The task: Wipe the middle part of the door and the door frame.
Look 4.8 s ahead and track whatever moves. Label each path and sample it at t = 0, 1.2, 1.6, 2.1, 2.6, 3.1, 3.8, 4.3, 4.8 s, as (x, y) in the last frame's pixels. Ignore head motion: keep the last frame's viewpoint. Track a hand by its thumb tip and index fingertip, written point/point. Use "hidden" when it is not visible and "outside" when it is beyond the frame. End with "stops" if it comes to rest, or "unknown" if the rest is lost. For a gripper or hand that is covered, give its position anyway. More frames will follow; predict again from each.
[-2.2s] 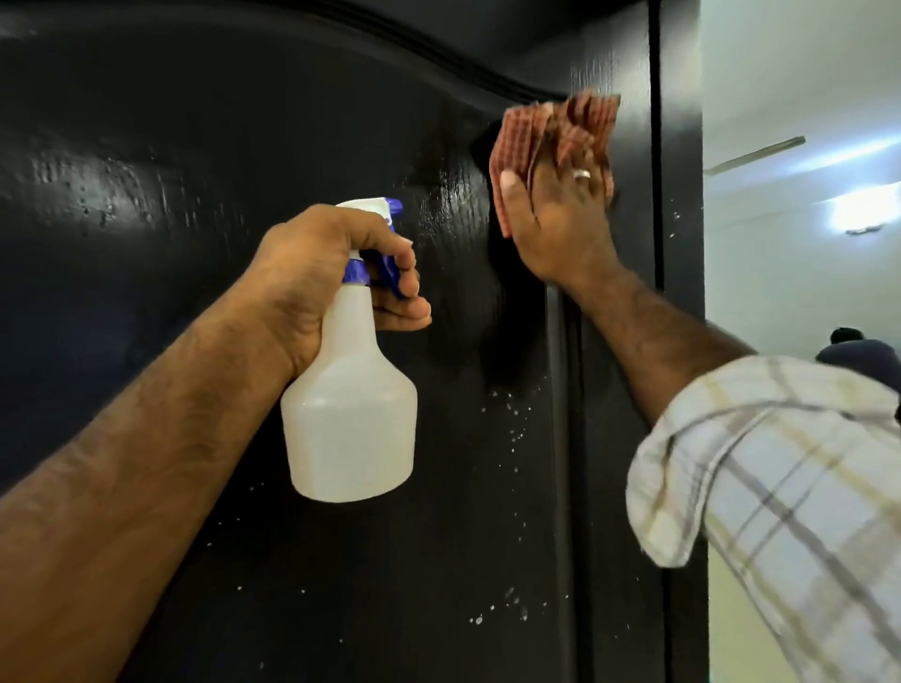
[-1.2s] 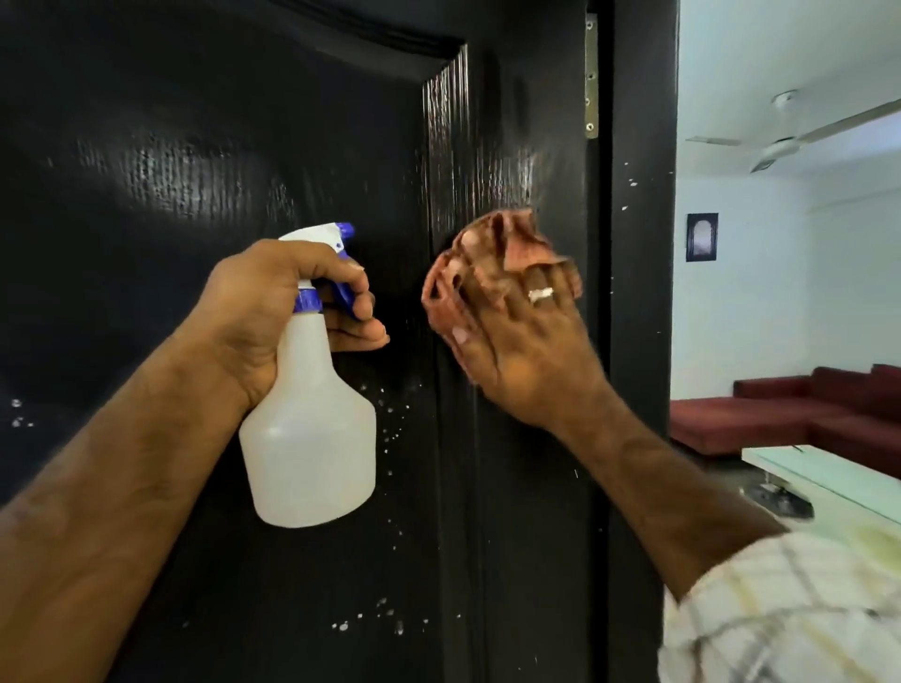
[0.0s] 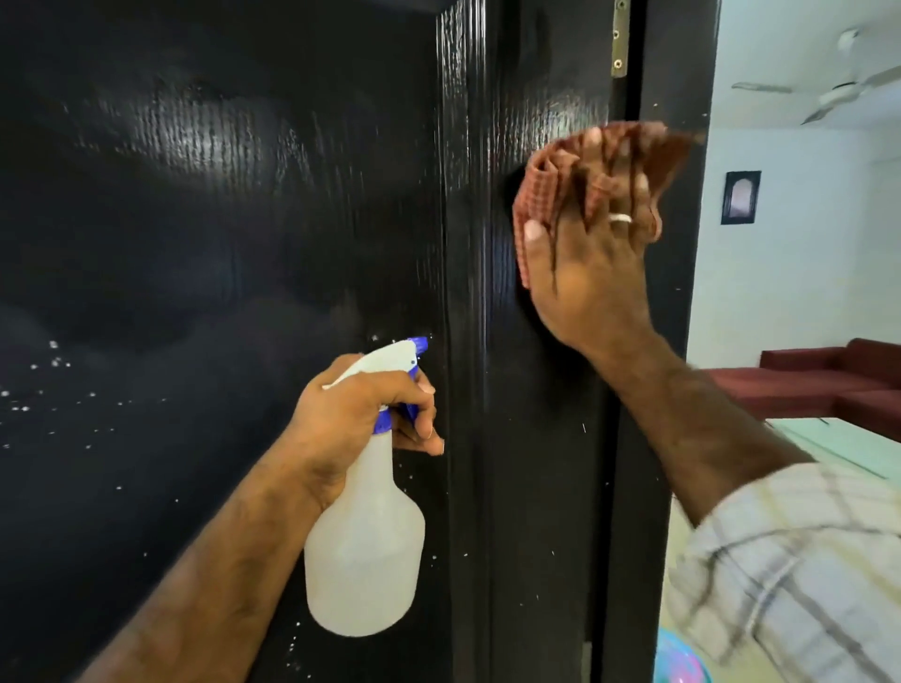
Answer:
white spray bottle with blue nozzle: (367, 514) (336, 553) (309, 557) (264, 577) (182, 593) (108, 623) outside outside outside
red checkered cloth: (594, 189) (518, 402) (494, 308) (406, 350) (360, 342) (305, 328) (230, 449) (114, 414) (58, 355)
left hand: (420, 389)/(432, 397) (373, 431)/(387, 438) (344, 431)/(365, 439) (293, 445)/(318, 447) (206, 462)/(225, 459) (133, 488)/(144, 474) (12, 518)/(26, 509) outside outside
right hand: (540, 218)/(577, 151) (476, 446)/(473, 391) (447, 354)/(467, 291) (362, 415)/(364, 349) (311, 406)/(317, 340) (252, 391)/(258, 320) (203, 505)/(181, 448) (78, 474)/(66, 405) (10, 414)/(12, 341)

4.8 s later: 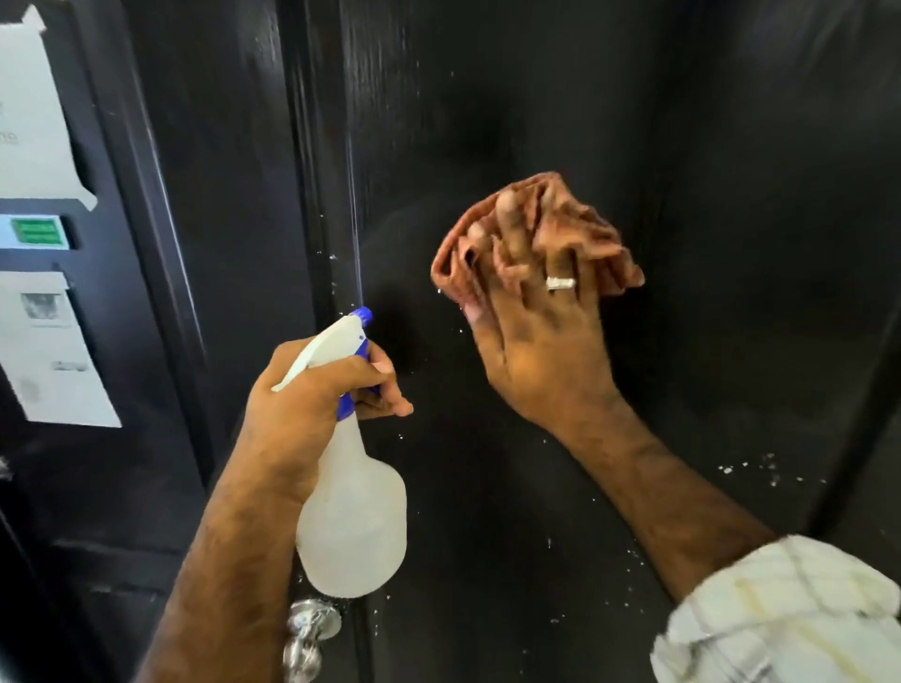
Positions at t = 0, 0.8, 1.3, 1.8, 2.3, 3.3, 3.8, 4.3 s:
white spray bottle with blue nozzle: (351, 479) (297, 513) (235, 498) (109, 443) (63, 428) (45, 436) (39, 460) (105, 477)
red checkered cloth: (535, 244) (583, 214) (514, 271) (383, 288) (349, 279) (331, 248) (350, 307) (488, 320)
left hand: (374, 366)/(385, 365) (319, 389)/(314, 392) (267, 375)/(267, 375) (159, 344)/(179, 346) (137, 332)/(129, 324) (101, 346)/(121, 333) (102, 372)/(116, 371) (189, 393)/(169, 414)
right hand: (477, 299)/(491, 228) (515, 259)/(540, 186) (456, 319)/(471, 253) (342, 335)/(340, 278) (301, 313)/(328, 248) (289, 284)/(309, 219) (305, 342)/(326, 275) (428, 339)/(492, 292)

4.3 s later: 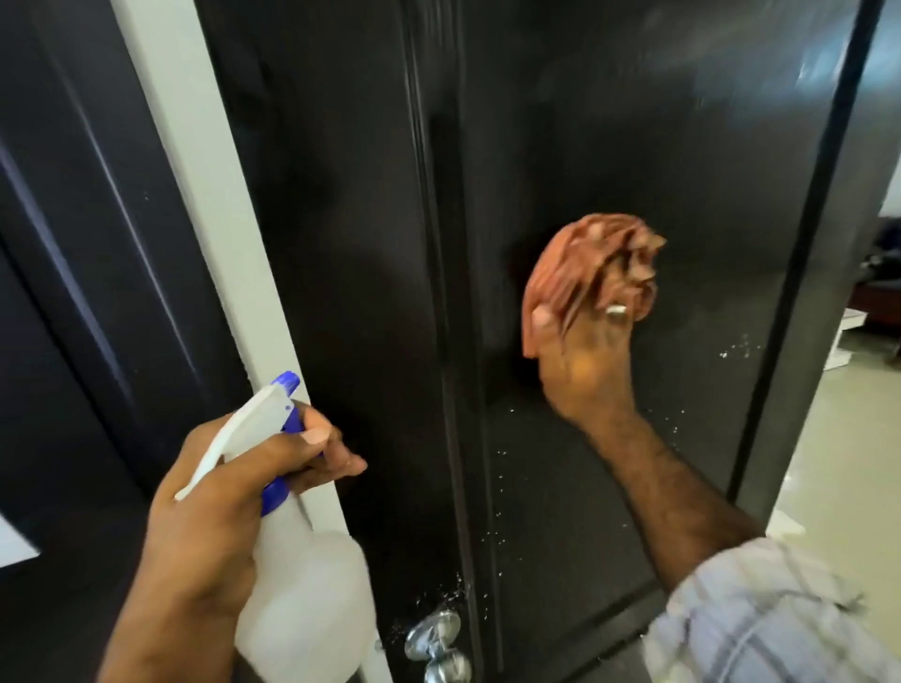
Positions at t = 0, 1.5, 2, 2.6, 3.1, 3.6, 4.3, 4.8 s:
white spray bottle with blue nozzle: (298, 560) (547, 478) (673, 419) (791, 363) (810, 367) (831, 348) (794, 394) (788, 416)
red checkered cloth: (594, 272) (753, 268) (779, 233) (810, 195) (827, 225) (829, 244) (845, 249) (819, 299)
left hand: (334, 430)/(348, 456) (563, 388)/(563, 392) unknown
right hand: (535, 304)/(580, 247) (722, 268)/(746, 263) unknown

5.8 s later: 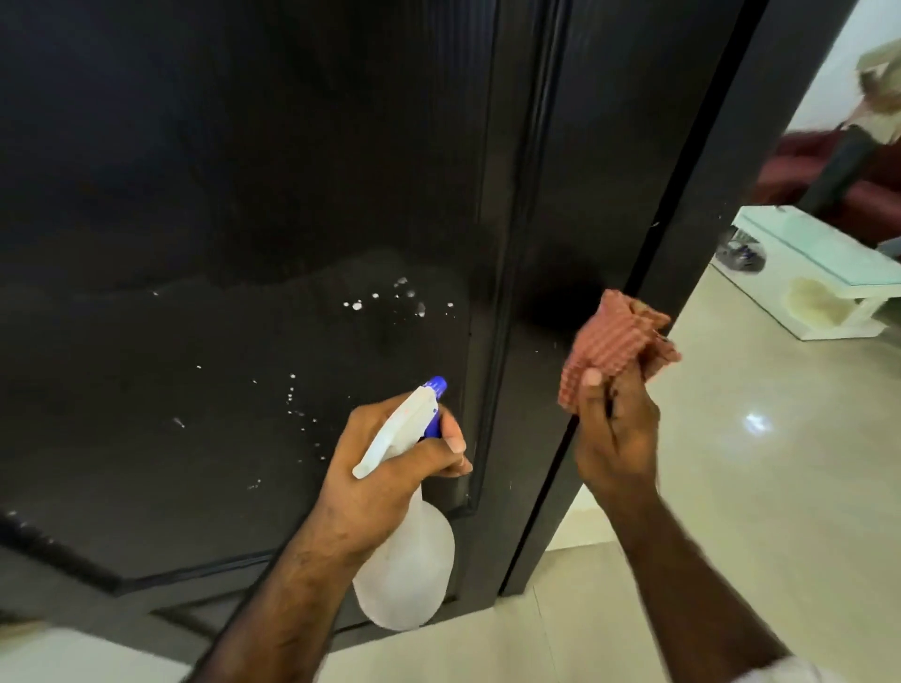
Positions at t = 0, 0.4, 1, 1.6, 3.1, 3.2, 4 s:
white spray bottle with blue nozzle: (405, 524) (452, 632) (401, 581) (385, 584) (363, 548) (356, 546) (283, 571)
red checkered cloth: (614, 345) (560, 473) (588, 437) (567, 250) (526, 285) (503, 238) (420, 379)
left hand: (452, 442)/(461, 442) (525, 543)/(506, 534) (415, 476)/(391, 466) (378, 457)/(394, 467) (349, 414)/(349, 418) (336, 416)/(349, 426) (254, 441)/(246, 435)
right hand: (584, 374)/(591, 350) (639, 494)/(572, 454) (687, 460)/(619, 417) (505, 291)/(532, 232) (488, 324)/(490, 276) (440, 284)/(452, 215) (419, 420)/(380, 396)

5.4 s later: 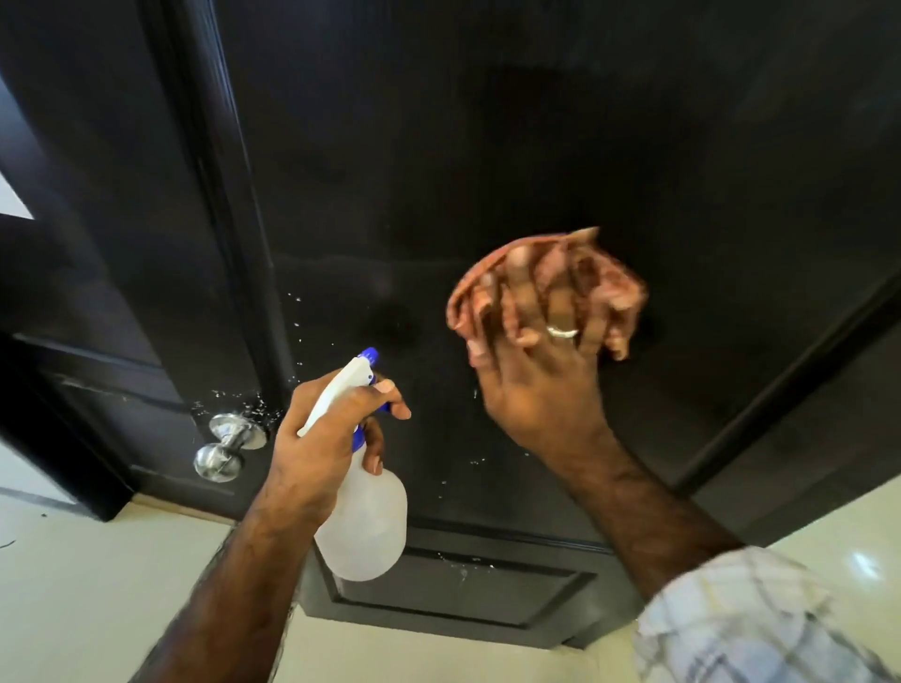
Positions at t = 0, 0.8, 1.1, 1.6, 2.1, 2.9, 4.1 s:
white spray bottle with blue nozzle: (360, 486) (282, 523) (254, 566) (202, 508) (75, 442) outside (39, 472)
red checkered cloth: (546, 293) (487, 379) (369, 280) (335, 256) (271, 215) (194, 298) (305, 388)
left hand: (380, 383)/(379, 390) (286, 395)/(284, 394) (245, 431)/(237, 424) (208, 387)/(195, 373) (89, 326)/(108, 330) (3, 308)/outside (80, 376)/(84, 368)
right hand: (485, 333)/(498, 276) (469, 422)/(444, 384) (348, 338)/(326, 268) (303, 316)/(277, 238) (222, 260)/(230, 189) (189, 348)/(134, 302) (307, 424)/(274, 390)

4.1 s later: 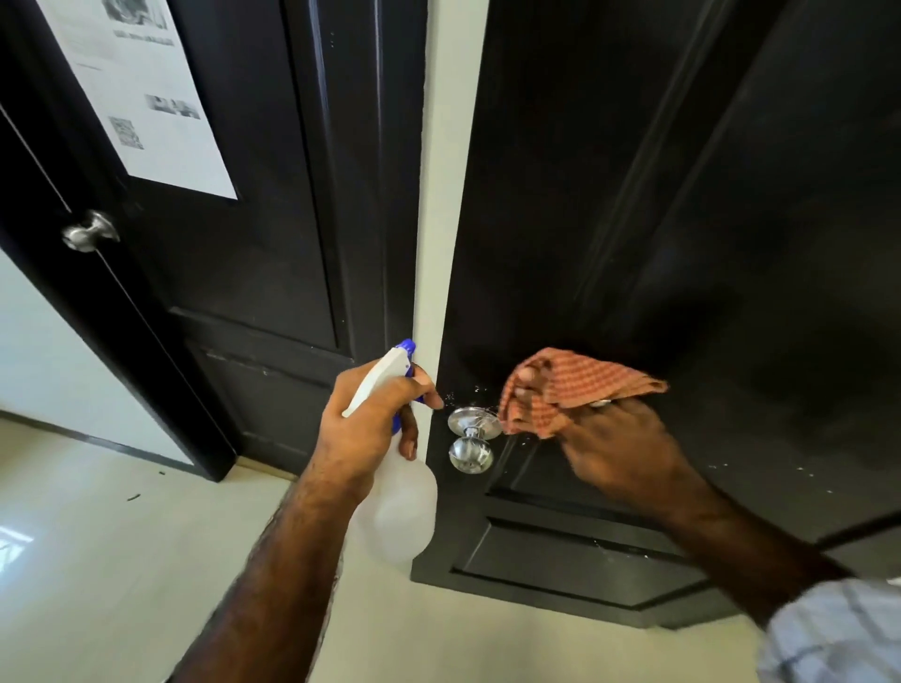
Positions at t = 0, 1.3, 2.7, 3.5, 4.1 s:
white spray bottle with blue nozzle: (397, 472) (480, 514) (550, 503) (654, 533) (699, 559)
red checkered cloth: (570, 389) (629, 377) (733, 456) (878, 417) outside
left hand: (413, 377)/(419, 369) (517, 425)/(510, 412) (597, 427)/(592, 422) (685, 446)/(659, 437) (723, 470)/(692, 454)
right hand: (564, 424)/(544, 390) (598, 413)/(585, 372) (700, 474)/(683, 434) (795, 425)/(813, 395) (835, 434)/(858, 392)

